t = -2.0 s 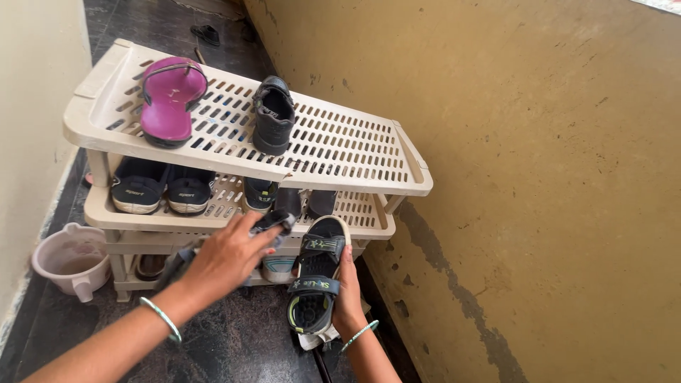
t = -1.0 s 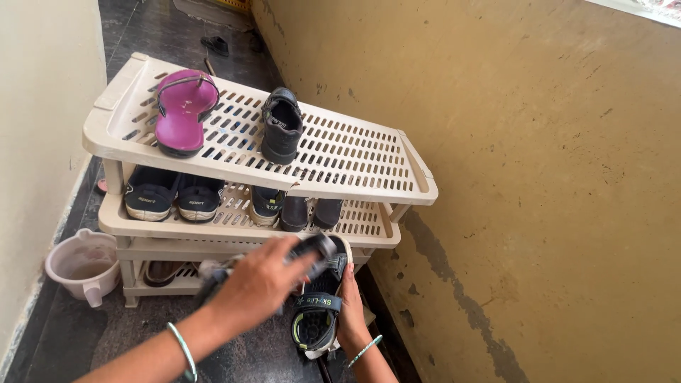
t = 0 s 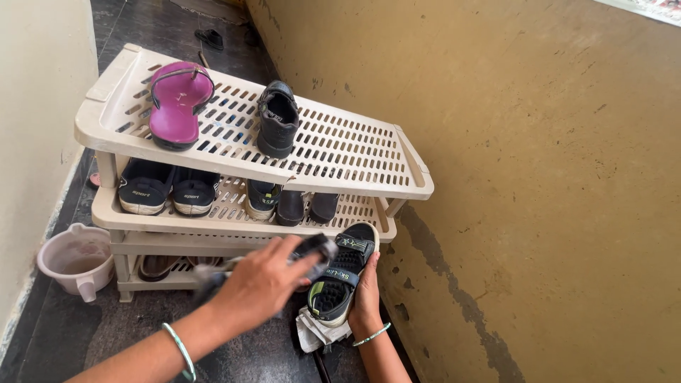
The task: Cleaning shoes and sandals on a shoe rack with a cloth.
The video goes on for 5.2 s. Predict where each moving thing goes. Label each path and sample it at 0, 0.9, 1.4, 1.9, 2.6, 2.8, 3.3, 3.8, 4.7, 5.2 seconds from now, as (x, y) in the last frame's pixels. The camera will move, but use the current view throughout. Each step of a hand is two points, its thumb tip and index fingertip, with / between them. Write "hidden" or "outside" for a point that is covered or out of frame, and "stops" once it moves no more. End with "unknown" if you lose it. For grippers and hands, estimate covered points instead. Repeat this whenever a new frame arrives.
black sandal with cream sole: (342, 273) (342, 264) (349, 270) (348, 268) (340, 269) (335, 267) (327, 273) (330, 264) (342, 270) (344, 275)
grey and blue cloth: (303, 255) (326, 289) (303, 286) (305, 297) (308, 287) (303, 289) (286, 324) (290, 319) (227, 310) (310, 289)
left hand: (298, 275)/(317, 252) (317, 314)/(334, 306) (297, 308)/(312, 289) (293, 322)/(307, 302) (318, 302)/(316, 283) (314, 306)/(301, 256) (314, 306)/(307, 271) (301, 260)/(296, 258) (295, 297)/(308, 293) (313, 299)/(319, 272)
right hand: (379, 253)/(352, 243) (362, 258)/(348, 258) (362, 251)/(377, 249) (367, 249)/(386, 246) (349, 258)/(359, 254) (338, 260)/(354, 247) (330, 270)/(342, 248) (337, 265)/(343, 245) (373, 256)/(368, 248) (368, 266)/(342, 256)

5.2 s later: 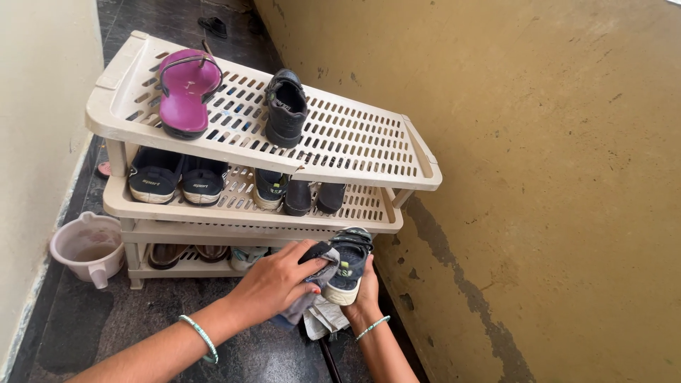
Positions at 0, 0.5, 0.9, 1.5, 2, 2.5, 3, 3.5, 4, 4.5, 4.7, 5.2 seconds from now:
black sandal with cream sole: (347, 265) (341, 270) (336, 270) (315, 305) (227, 98) (332, 107) (293, 80) stops
grey and blue cloth: (314, 279) (311, 285) (292, 280) (201, 280) (229, 280) (224, 290) (203, 332) (236, 345) (237, 351) (224, 356) (226, 355) (222, 325)
blue strapped sandal: hidden hidden hidden hidden hidden hidden hidden hidden hidden (286, 286) (288, 296) (271, 317)
left hand: (317, 288)/(323, 262) (325, 280)/(331, 258) (305, 258)/(303, 233) (214, 259)/(204, 236) (239, 255)/(235, 241) (245, 270)/(234, 246) (217, 310)/(208, 282) (240, 332)/(230, 309) (240, 352)/(239, 327) (230, 350)/(227, 329) (235, 348)/(232, 324) (231, 304)/(226, 284)
right hand: (372, 256)/(345, 246) (344, 263)/(325, 266) (350, 255)/(330, 255) (328, 322)/(333, 300) (382, 190)/(359, 183) (366, 144)/(368, 139) (399, 236)/(402, 235) (311, 302)/(306, 302) (274, 296)/(284, 277) (277, 308)/(284, 285) (272, 328)/(281, 312) (267, 346)/(276, 326)

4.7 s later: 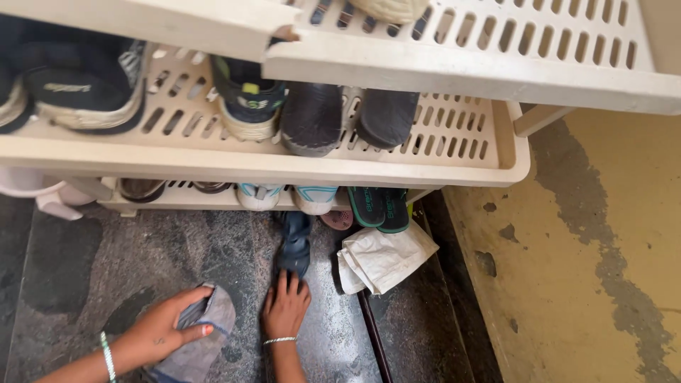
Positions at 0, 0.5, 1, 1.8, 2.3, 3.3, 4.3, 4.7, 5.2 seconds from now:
grey and blue cloth: (200, 338) (172, 325) outside (141, 283) outside outside (281, 276) (251, 288) outside
blue strapped sandal: (294, 247) (262, 288) (262, 294) (262, 317) (146, 336) (115, 361) (186, 341) (160, 292) (175, 225)
left hand: (210, 331)/(211, 291) (183, 297)/(180, 259) (17, 340)/(43, 273) (117, 249)/(121, 212) outside outside/(142, 268) (140, 367)/(195, 256) (99, 299)/(142, 214) (153, 251)/(172, 195)
right hand: (271, 288)/(283, 268) (257, 324)/(268, 302) (211, 354)/(213, 329) (328, 368)/(339, 335) (228, 367)/(226, 362) outside (269, 267)/(282, 233) (247, 264)/(328, 212) outside

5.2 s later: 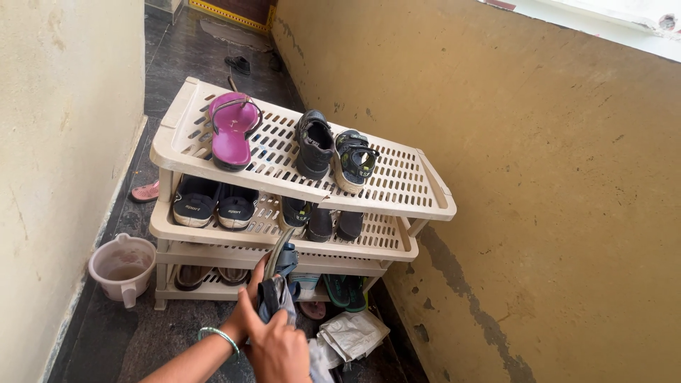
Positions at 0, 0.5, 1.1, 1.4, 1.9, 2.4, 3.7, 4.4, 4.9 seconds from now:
grey and blue cloth: (285, 314) (226, 353) (207, 361) (270, 331) (282, 357) hidden (315, 350) (291, 315) (245, 325)
blue strapped sandal: (279, 271) (287, 275) (287, 270) (256, 251) (302, 294) (258, 297) (317, 285) (294, 279) (287, 277)
left hand: (271, 281)/(276, 259) (287, 279)/(277, 248) (287, 275)/(279, 249) (232, 240)/(252, 245) (290, 280)/(280, 270) (298, 373)/(315, 355) (301, 282)/(268, 237) (289, 285)/(274, 287) (279, 282)/(267, 280)
right hand: (271, 330)/(245, 287) (204, 359)/(201, 340) (204, 358)/(200, 345) (301, 290)/(299, 288) (292, 295)/(287, 301) (258, 318)/(288, 298) (304, 289)/(311, 298) (250, 336)/(230, 309) (246, 335)/(250, 305)

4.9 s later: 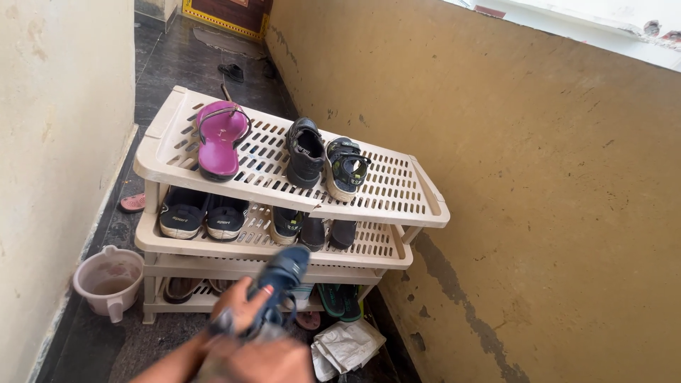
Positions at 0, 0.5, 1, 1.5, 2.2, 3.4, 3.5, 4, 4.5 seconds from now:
grey and blue cloth: (229, 346) (349, 265) (310, 273) (354, 310) (334, 277) (328, 283) (329, 278) (323, 332) (328, 319)
blue strapped sandal: (277, 287) (280, 303) (299, 321) (299, 319) (293, 334) (292, 330) (294, 327) (297, 310) (311, 328)
left hand: (269, 293)/(256, 291) (271, 296)/(268, 303) (289, 326)/(277, 320) (287, 322)/(279, 317) (299, 342)/(282, 314) (287, 330)/(279, 316) (286, 326)/(277, 314) (290, 322)/(276, 298) (292, 377)/(303, 319)
right hand: (230, 355)/(234, 324) (351, 276)/(401, 245) (331, 279)/(336, 253) (390, 282)/(366, 279) (312, 309)/(341, 273) (323, 315)/(331, 283) (329, 309)/(339, 278) (336, 304)/(342, 288) (318, 322)/(326, 305)

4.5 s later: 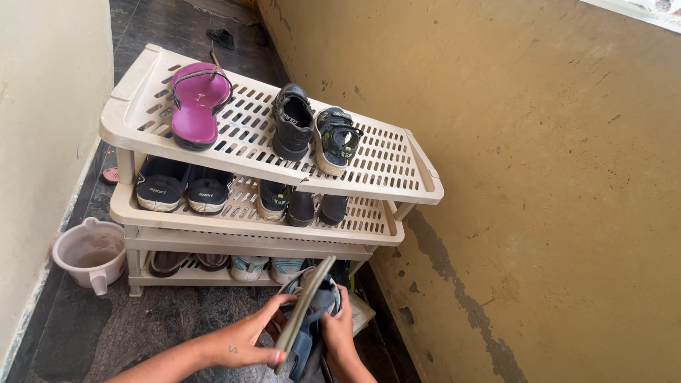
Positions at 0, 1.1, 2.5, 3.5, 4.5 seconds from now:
grey and blue cloth: (322, 303) (329, 305) (332, 311) (333, 282) (315, 274)
blue strapped sandal: (304, 314) (271, 255) (277, 273) (281, 261) (294, 277)
left hand: (283, 365)/(297, 304) (261, 277)/(257, 251) (256, 285)/(255, 273) (256, 286)/(266, 261) (279, 284)/(287, 256)
right hand: (313, 307)/(321, 289) (323, 310)/(351, 281) (341, 290)/(349, 277) (347, 259)/(358, 272) (310, 296)/(305, 266)

